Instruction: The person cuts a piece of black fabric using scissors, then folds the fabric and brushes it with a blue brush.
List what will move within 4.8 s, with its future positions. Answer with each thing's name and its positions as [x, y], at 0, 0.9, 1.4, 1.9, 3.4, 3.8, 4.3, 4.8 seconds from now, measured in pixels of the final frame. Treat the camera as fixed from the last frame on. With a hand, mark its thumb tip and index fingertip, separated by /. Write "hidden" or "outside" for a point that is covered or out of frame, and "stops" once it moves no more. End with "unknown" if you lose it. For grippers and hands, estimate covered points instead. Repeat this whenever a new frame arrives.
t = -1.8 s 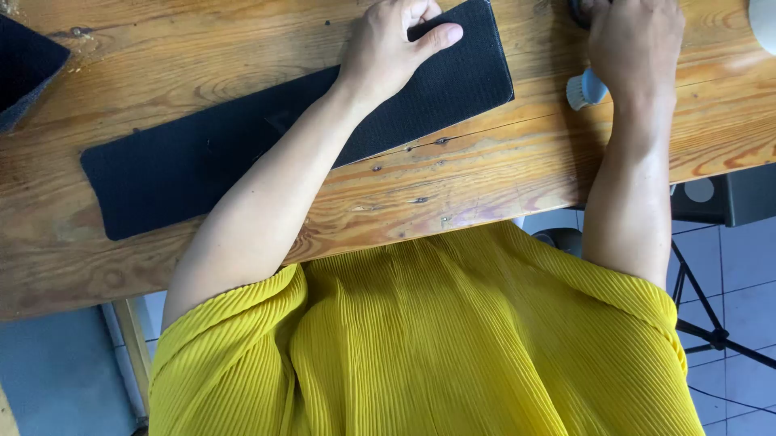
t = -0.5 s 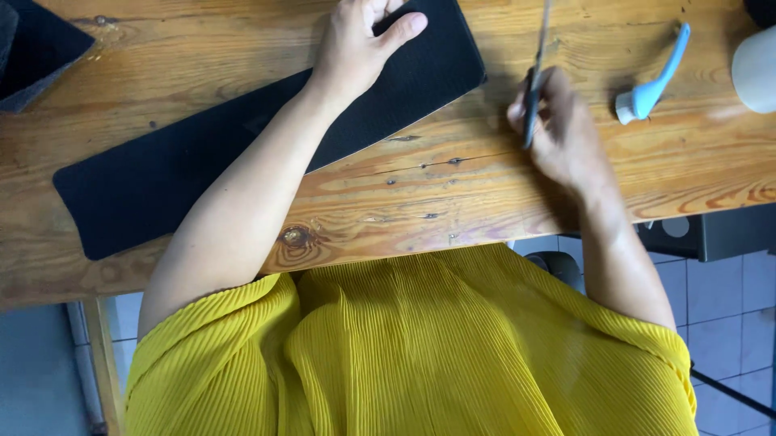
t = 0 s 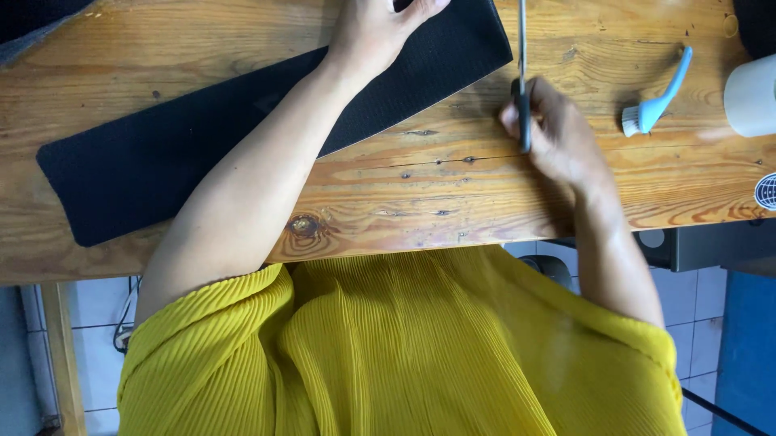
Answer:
long black fabric strip: [264, 98] [250, 91] [245, 76] [244, 76] [254, 63] [254, 64] [253, 69] [246, 82]
black-handled scissors: [523, 70] [492, 49] [491, 58] [483, 47] [477, 46] [475, 49] [477, 51] [491, 34]
right hand: [507, 108]/[518, 116] [486, 94]/[495, 86] [480, 98]/[485, 98] [474, 89]/[475, 107] [457, 92]/[474, 91] [455, 98]/[480, 94] [458, 102]/[484, 96] [475, 82]/[480, 99]

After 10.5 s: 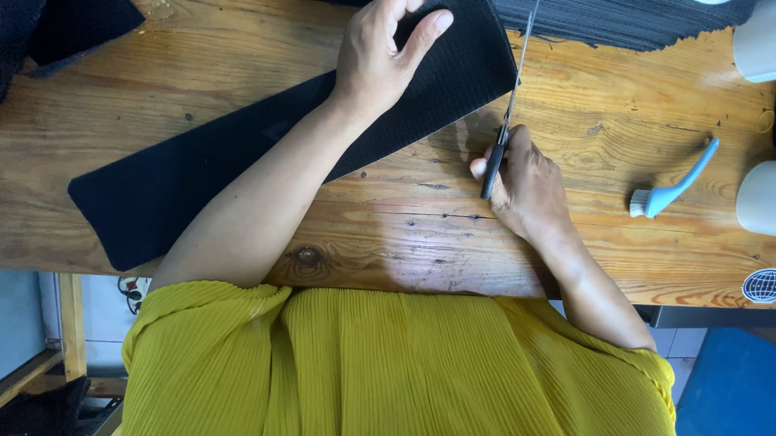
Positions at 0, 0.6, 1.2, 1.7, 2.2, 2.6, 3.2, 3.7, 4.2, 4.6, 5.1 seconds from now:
right hand: [475, 159]/[502, 155] [476, 160]/[498, 157] [481, 162]/[502, 160] [481, 154]/[494, 153] [470, 155]/[492, 152] [474, 156]/[492, 156] [478, 162]/[498, 160] [496, 170]/[508, 171] [490, 163]/[499, 167] [488, 160]/[495, 164] [494, 164]/[498, 170]

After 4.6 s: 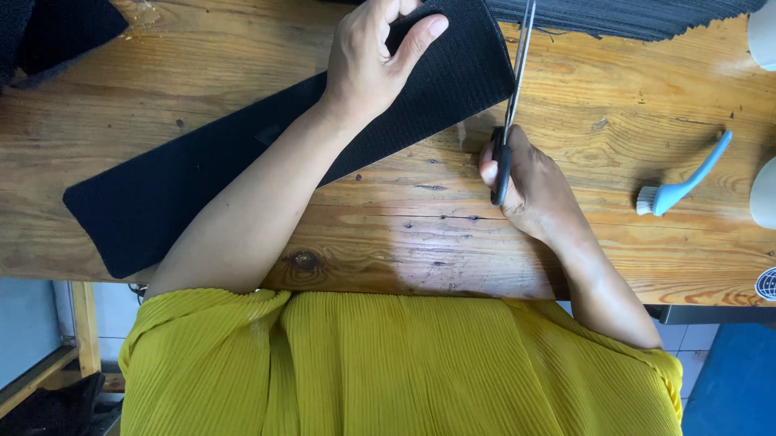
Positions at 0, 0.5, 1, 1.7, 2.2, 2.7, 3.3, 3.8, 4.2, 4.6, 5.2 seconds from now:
black-handled scissors: [512, 113] [514, 117] [521, 121] [521, 128] [521, 128] [522, 132] [524, 129] [522, 133] [523, 130] stops
left hand: [436, 24]/[413, 12] [437, 22]/[410, 17] [440, 24]/[411, 23] [442, 36]/[423, 11] [444, 35]/[425, 18] [445, 35]/[426, 20] [446, 38]/[427, 26] [443, 32]/[423, 32] [446, 35]/[429, 29] [443, 32]/[426, 31] [445, 28]/[449, 23]
right hand: [486, 161]/[494, 164] [491, 165]/[497, 170] [499, 171]/[524, 167] [505, 182]/[541, 167] [504, 184]/[547, 169] [506, 188]/[549, 166] [505, 186]/[551, 167] [504, 189]/[551, 167] [503, 187]/[549, 162] [503, 186]/[549, 165] [504, 183]/[554, 168]

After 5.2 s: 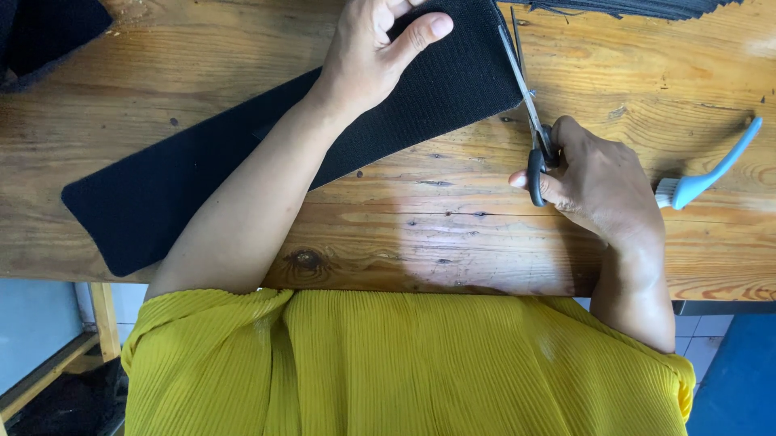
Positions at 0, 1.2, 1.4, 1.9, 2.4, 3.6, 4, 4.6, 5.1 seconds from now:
black-handled scissors: [535, 117] [533, 114] [532, 114] [534, 113] [532, 110] [531, 102] [532, 94] stops
left hand: [445, 16]/[451, 9] [449, 24]/outside [449, 23]/[452, 1] [449, 20]/outside [448, 21]/outside [452, 25]/outside [451, 22]/outside [447, 22]/[417, 25] [448, 21]/[415, 26]
right hand: [512, 178]/[565, 161] [511, 174]/[558, 157] [512, 174]/[562, 161] [512, 173]/[562, 159] [516, 168]/[561, 158] [518, 160]/[557, 153] [521, 154]/[563, 142] [516, 154]/[555, 146] [517, 151]/[557, 147]

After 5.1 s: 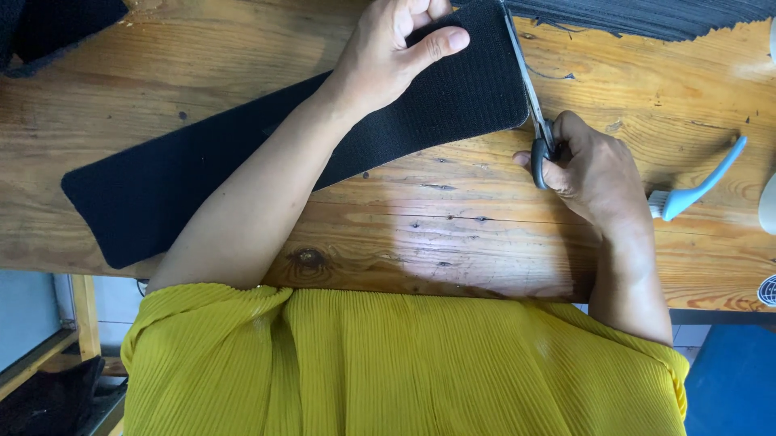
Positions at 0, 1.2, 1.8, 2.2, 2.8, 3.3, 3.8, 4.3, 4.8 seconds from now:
black-handled scissors: [533, 101] [532, 101] [528, 95] [530, 91] [530, 84] [529, 77] [528, 77] [527, 74] [528, 69]
left hand: [463, 30]/[430, 33] [466, 41]/[435, 45] [468, 44]/[437, 46] [467, 45]/[433, 45] [467, 46]/[434, 46] [470, 49]/[430, 49] [470, 50]/[435, 63] [473, 50]/[422, 60] [474, 50]/[422, 58]
right hand: [519, 158]/[557, 156] [516, 157]/[561, 150] [512, 151]/[552, 140] [512, 149]/[555, 140] [518, 144]/[552, 139] [520, 140]/[547, 127] [520, 139]/[548, 132] [523, 130]/[545, 127] [523, 132]/[550, 119]

